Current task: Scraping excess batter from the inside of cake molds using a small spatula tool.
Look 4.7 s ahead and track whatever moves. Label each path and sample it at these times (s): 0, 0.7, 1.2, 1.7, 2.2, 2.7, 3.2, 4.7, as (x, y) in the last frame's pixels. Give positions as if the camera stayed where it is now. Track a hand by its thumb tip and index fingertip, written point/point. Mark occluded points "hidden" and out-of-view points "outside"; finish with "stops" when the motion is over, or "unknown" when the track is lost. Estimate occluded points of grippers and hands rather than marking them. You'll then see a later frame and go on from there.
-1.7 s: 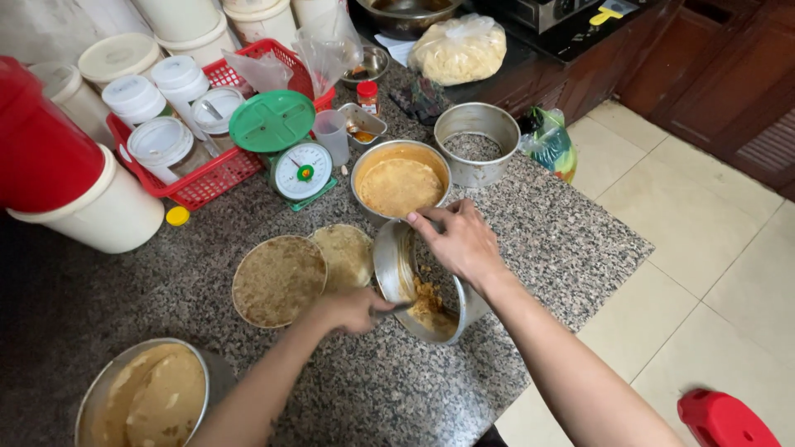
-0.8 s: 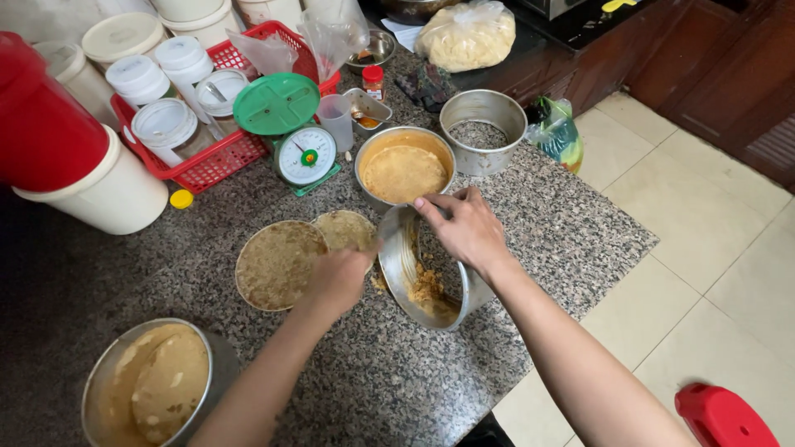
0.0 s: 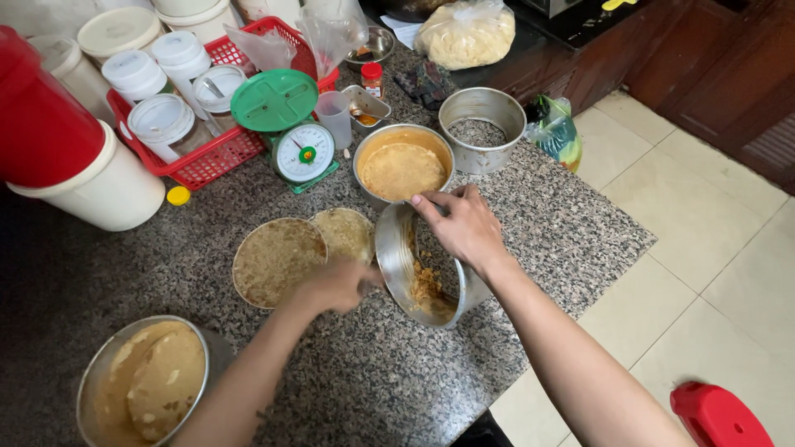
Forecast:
round metal cake mold ring: (430, 264) (430, 264) (430, 264) (431, 262) (433, 264) (434, 263) (434, 262) (444, 257)
small metal spatula: (384, 281) (383, 265) (377, 248) (385, 231) (390, 251) (397, 267) (394, 239) (388, 238)
left hand: (351, 297)/(388, 281) (350, 282)/(387, 272) (362, 257)/(364, 255) (364, 254)/(367, 257) (368, 268)/(370, 270) (374, 290)/(384, 277) (385, 265)/(379, 265) (376, 254)/(385, 237)
right hand: (415, 200)/(425, 196) (413, 197)/(424, 193) (415, 199)/(424, 195) (415, 196)/(425, 193) (419, 198)/(428, 194) (423, 196)/(432, 195) (423, 200)/(435, 194) (443, 222)/(454, 196)

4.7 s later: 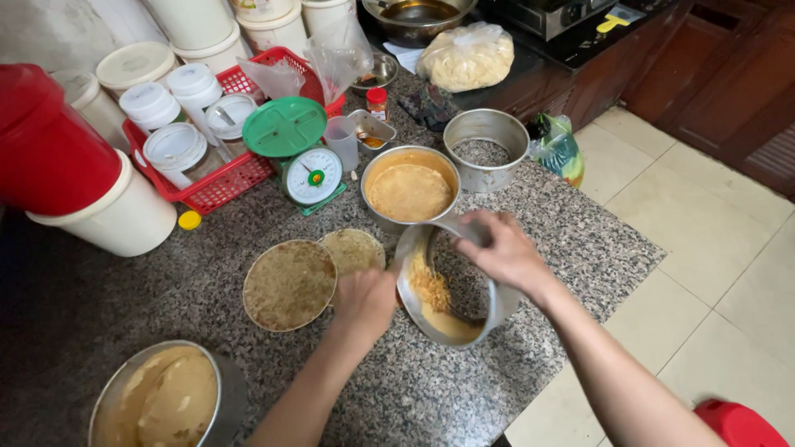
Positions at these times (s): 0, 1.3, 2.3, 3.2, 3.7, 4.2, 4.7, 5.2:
round metal cake mold ring: (456, 281) (442, 284) stops
small metal spatula: (399, 262) (393, 259) (391, 288) (387, 250) (395, 310) (382, 249) (398, 308) (386, 250)
left hand: (388, 278)/(395, 261) (371, 275)/(394, 244) (362, 304)/(394, 293) (353, 271)/(384, 252) (350, 331)/(392, 315) (346, 276)/(373, 247) (344, 324)/(388, 314) (351, 274)/(379, 249)
right hand: (454, 246)/(463, 220) (418, 232)/(441, 216) (416, 229)/(437, 218) (413, 230)/(438, 216) (411, 233)/(433, 218) (414, 227)/(437, 215) stops

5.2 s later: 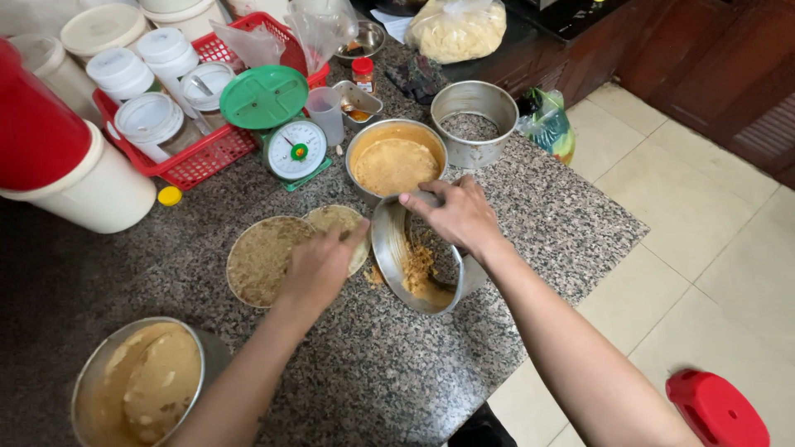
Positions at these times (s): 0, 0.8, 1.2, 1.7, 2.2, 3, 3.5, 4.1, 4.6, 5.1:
small metal spatula: (371, 222) (387, 273) (377, 219) (385, 199) (396, 235) (398, 246) (398, 225) (392, 254) (387, 271) (375, 237)
left hand: (336, 247)/(365, 222) (336, 293)/(389, 277) (346, 241)/(374, 221) (344, 222)/(378, 200) (382, 269)/(376, 268) (381, 279)/(381, 276) (387, 250)/(384, 257) (367, 284)/(374, 274) (350, 292)/(380, 279) (345, 267)/(357, 260)
right hand: (401, 198)/(425, 186) (400, 200)/(424, 187) (400, 199)/(425, 186) (422, 212)/(436, 184) (419, 199)/(431, 187) (408, 191)/(423, 184) (406, 188)/(422, 185) (407, 190)/(420, 187) (416, 208)/(425, 193) (422, 215)/(430, 195)

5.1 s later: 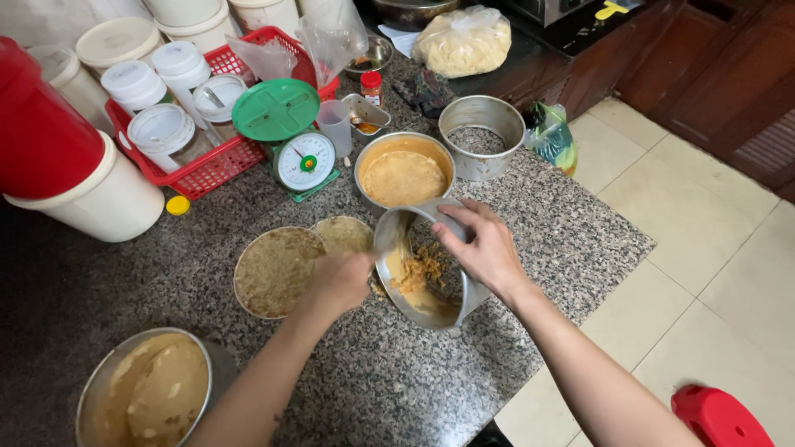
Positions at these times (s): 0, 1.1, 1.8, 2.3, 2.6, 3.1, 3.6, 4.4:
small metal spatula: (385, 250) (379, 246) (384, 303) (385, 300) (388, 296) (381, 264) (376, 256) (397, 279)
left hand: (355, 279)/(367, 272) (346, 274)/(376, 247) (342, 323)/(383, 308) (340, 324)/(378, 304) (355, 311)/(386, 301) (347, 283)/(370, 265) (345, 279)/(380, 252) (376, 305)/(381, 299)
right hand: (435, 229)/(443, 209) (434, 229)/(442, 207) (427, 231)/(437, 209) (427, 229)/(437, 207) (430, 236)/(437, 210) (433, 234)/(438, 210) (435, 232)/(440, 208) (443, 259)/(440, 211)

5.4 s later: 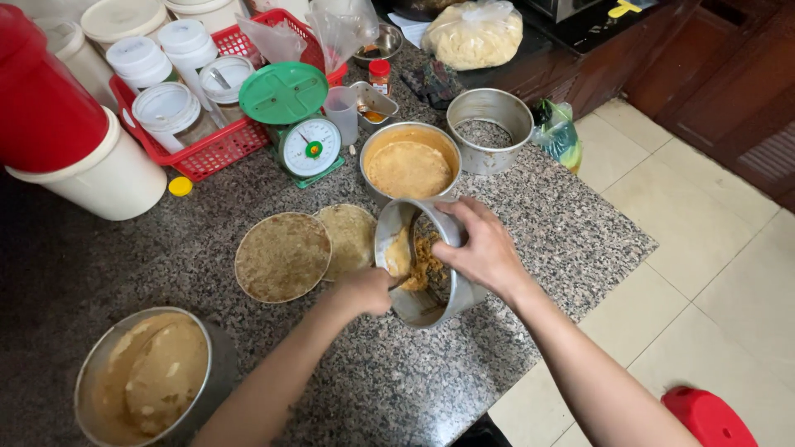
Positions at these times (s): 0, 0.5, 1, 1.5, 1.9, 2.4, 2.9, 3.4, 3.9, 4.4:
small metal spatula: (399, 281) (385, 251) (392, 282) (388, 256) (393, 281) (382, 256) (377, 272) (371, 253) (363, 264) (367, 258)
left hand: (374, 304)/(394, 287) (364, 262)/(366, 260) (356, 301)/(390, 285) (358, 294)/(388, 280) (357, 299)/(392, 282) (347, 292)/(392, 280) (341, 274)/(378, 252) (345, 284)/(375, 250) (337, 300)/(370, 280) (335, 298)/(368, 276)

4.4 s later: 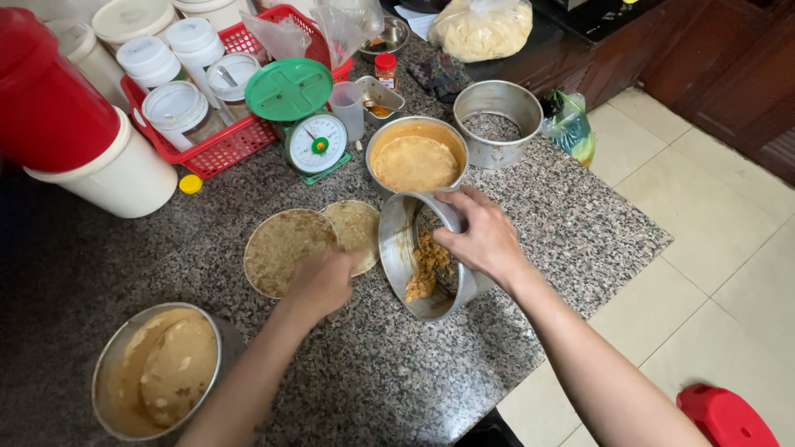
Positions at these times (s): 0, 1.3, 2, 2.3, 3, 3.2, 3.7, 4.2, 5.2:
small metal spatula: (371, 251) (394, 267) (393, 271) (388, 246) (397, 221) (395, 222) (387, 255) (388, 264) (381, 255)
left hand: (340, 291)/(373, 269) (357, 271)/(383, 252) (353, 282)/(386, 262) (363, 250)/(382, 222) (361, 249)/(391, 225) (365, 241)/(393, 216) (356, 275)/(388, 260) (347, 293)/(386, 280) (344, 290)/(384, 277)
right hand: (440, 236)/(439, 193) (440, 237)/(438, 195) (441, 237)/(440, 195) (442, 237)/(442, 195) (453, 238)/(475, 209) (449, 243)/(463, 196) (448, 249)/(453, 201) stops

